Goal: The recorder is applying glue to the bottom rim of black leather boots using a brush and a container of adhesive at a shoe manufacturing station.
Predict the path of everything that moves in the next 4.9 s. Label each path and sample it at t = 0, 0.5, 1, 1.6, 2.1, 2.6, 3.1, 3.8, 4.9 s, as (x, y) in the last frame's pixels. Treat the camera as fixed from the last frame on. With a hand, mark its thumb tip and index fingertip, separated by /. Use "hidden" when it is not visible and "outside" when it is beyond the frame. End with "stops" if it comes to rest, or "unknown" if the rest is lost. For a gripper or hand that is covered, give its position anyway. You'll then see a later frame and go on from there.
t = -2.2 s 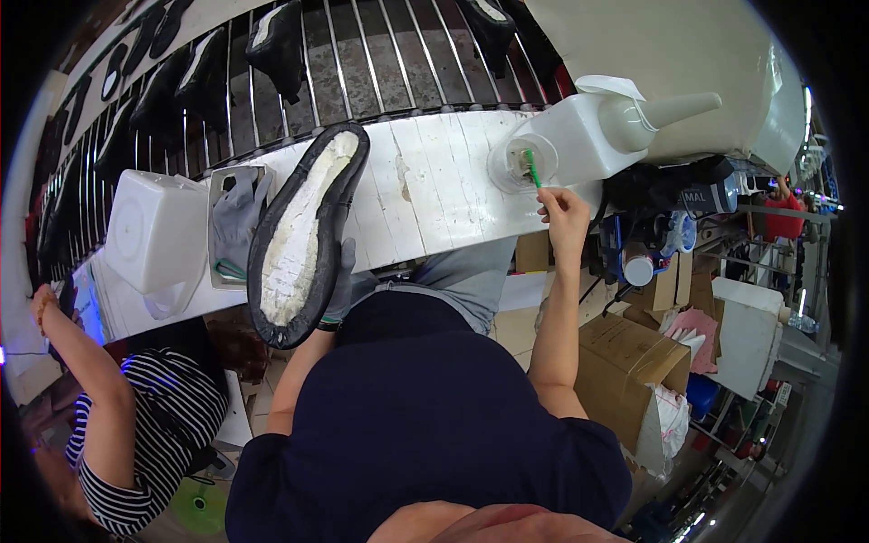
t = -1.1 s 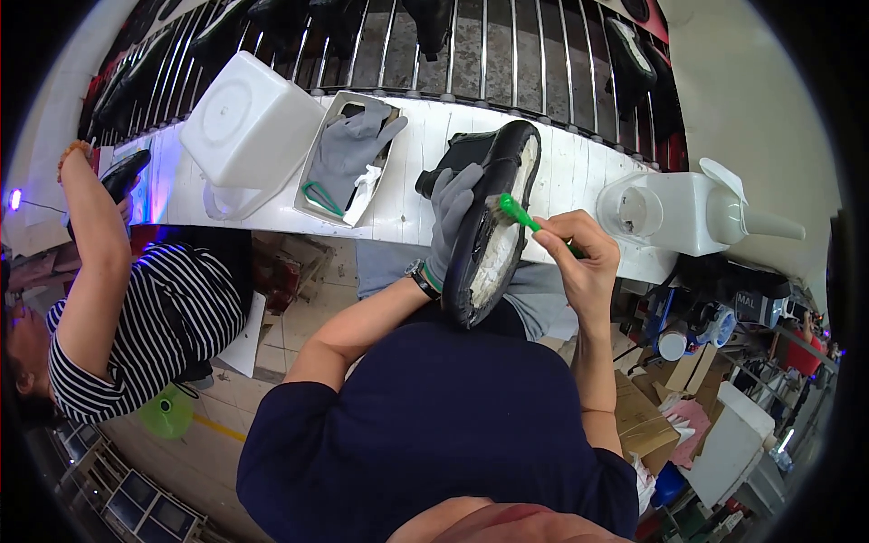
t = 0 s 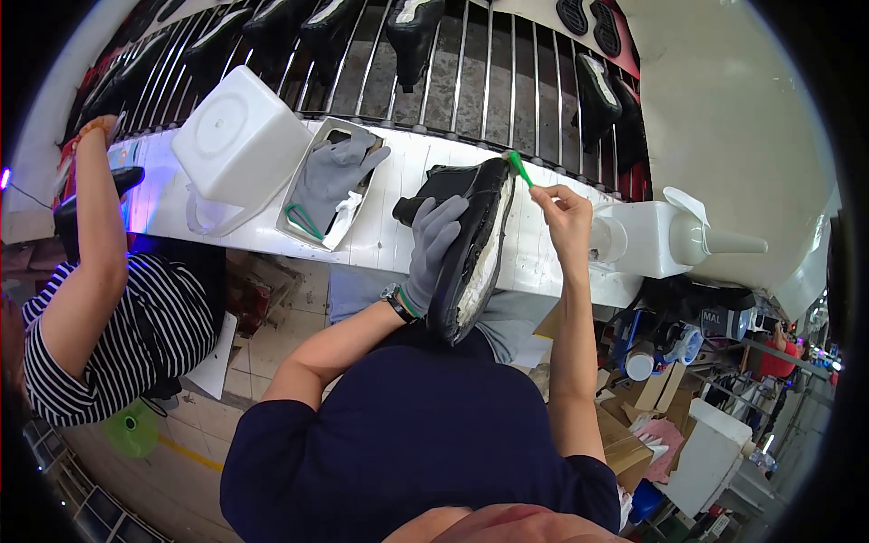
green glue brush: (524, 174) (501, 274) (495, 299) (507, 197) (521, 144) (516, 226) (594, 245) (595, 266) (563, 190)
black leather boot: (468, 244) (470, 246) (471, 254) (482, 222) (480, 209) (457, 174) (439, 205) (424, 205) (499, 214)
left hand: (479, 252)/(457, 224) (478, 251)/(464, 220) (490, 264)/(488, 205) (452, 274)/(491, 211) (442, 245)/(478, 211) (433, 213)/(449, 169) (407, 163)/(440, 167) (399, 149)/(433, 155) (503, 183)/(496, 151)
right hand: (535, 191)/(534, 199) (510, 285)/(509, 271) (509, 305)/(511, 286) (538, 203)/(542, 188) (551, 170)/(558, 155) (542, 222)/(545, 214) (598, 262)/(603, 266) (599, 269)/(590, 265) (577, 204)/(583, 192)

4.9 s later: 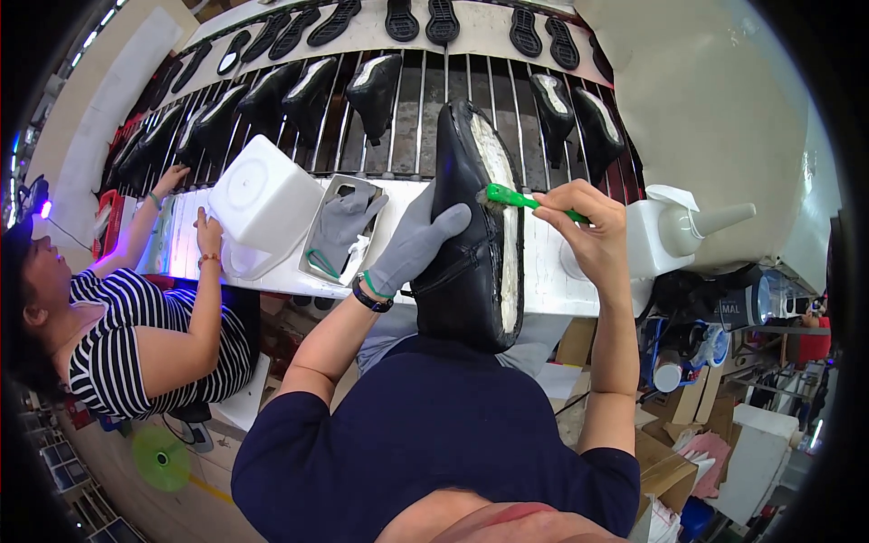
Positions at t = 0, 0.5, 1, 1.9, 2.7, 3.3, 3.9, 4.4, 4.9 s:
green glue brush: (523, 202) (511, 118) (511, 198) (513, 280) (515, 279) (496, 264) (483, 257) (600, 196) (513, 203)
black leather boot: (474, 233) (473, 230) (460, 234) (456, 225) (461, 265) (454, 302) (456, 292) (418, 216) (453, 256)
left hand: (466, 205)/(468, 183) (482, 238)/(462, 182) (457, 215)/(457, 184) (443, 183)/(448, 179) (468, 198)/(489, 220) (496, 311)/(513, 291) (496, 286)/(512, 268) (454, 225)/(440, 195) (462, 264)/(449, 241)
right hand: (538, 212)/(540, 201) (532, 139)/(534, 133) (531, 204)/(534, 197) (532, 269)/(536, 261) (531, 281)/(529, 269) (511, 268)/(505, 253) (508, 251)/(504, 236) (597, 216)/(596, 207) (519, 221)/(517, 218)

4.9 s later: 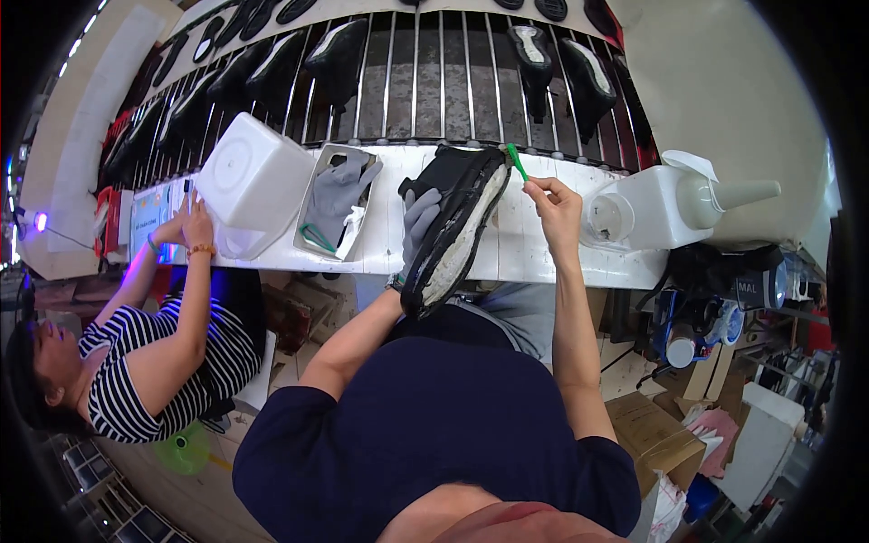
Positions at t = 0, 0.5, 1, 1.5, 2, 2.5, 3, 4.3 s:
green glue brush: (520, 167) (448, 288) (606, 232) (615, 246) (615, 246) (615, 246) hidden (613, 232)
black leather boot: (455, 227) (456, 224) (424, 212) (493, 217) (478, 96) (449, 62) (431, 62) (431, 62)
black leather boot: (588, 84) (588, 84) (588, 84) (588, 84) (588, 84) (588, 84) (575, 76) (410, 220)
left hand: (466, 233)/(450, 210) (464, 235)/(444, 199) (456, 227)/(439, 192) (469, 191)/(462, 174) (414, 213)/(408, 189) (422, 234)/(420, 212) (416, 231)/(417, 212) (452, 232)/(431, 197)
right hand: (527, 186)/(525, 183) (475, 290)/(471, 279) (613, 247)/(622, 242) (504, 283)/(515, 234) (479, 115)/(488, 99) (436, 104)/(452, 82) (570, 89)/(608, 91) (620, 254)/(627, 256)

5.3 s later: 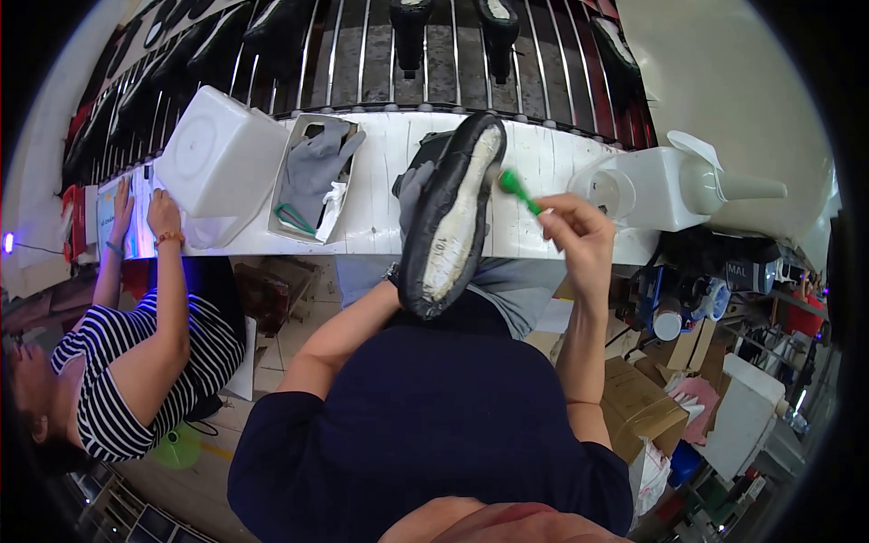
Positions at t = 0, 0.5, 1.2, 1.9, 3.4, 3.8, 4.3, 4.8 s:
green glue brush: (523, 197) (493, 204) (501, 176) (505, 193) (513, 217) (509, 260) (511, 184) (537, 179)
black leather boot: (451, 214) (459, 218) (459, 215) (466, 216) (470, 222) (477, 234) (485, 169) (467, 147)
left hand: (457, 217)/(445, 181) (474, 220)/(437, 187) (473, 216)/(438, 193) (475, 221)/(450, 195) (492, 213)/(482, 167) (491, 275)/(504, 184) (451, 212)/(489, 170) (441, 186)/(469, 140)
right hand: (544, 220)/(540, 207) (510, 222)/(512, 216) (525, 180)/(529, 182) (525, 208)/(528, 209) (535, 231)/(539, 225) (538, 254)/(541, 240) (552, 168)/(561, 157) (578, 183)/(582, 171)

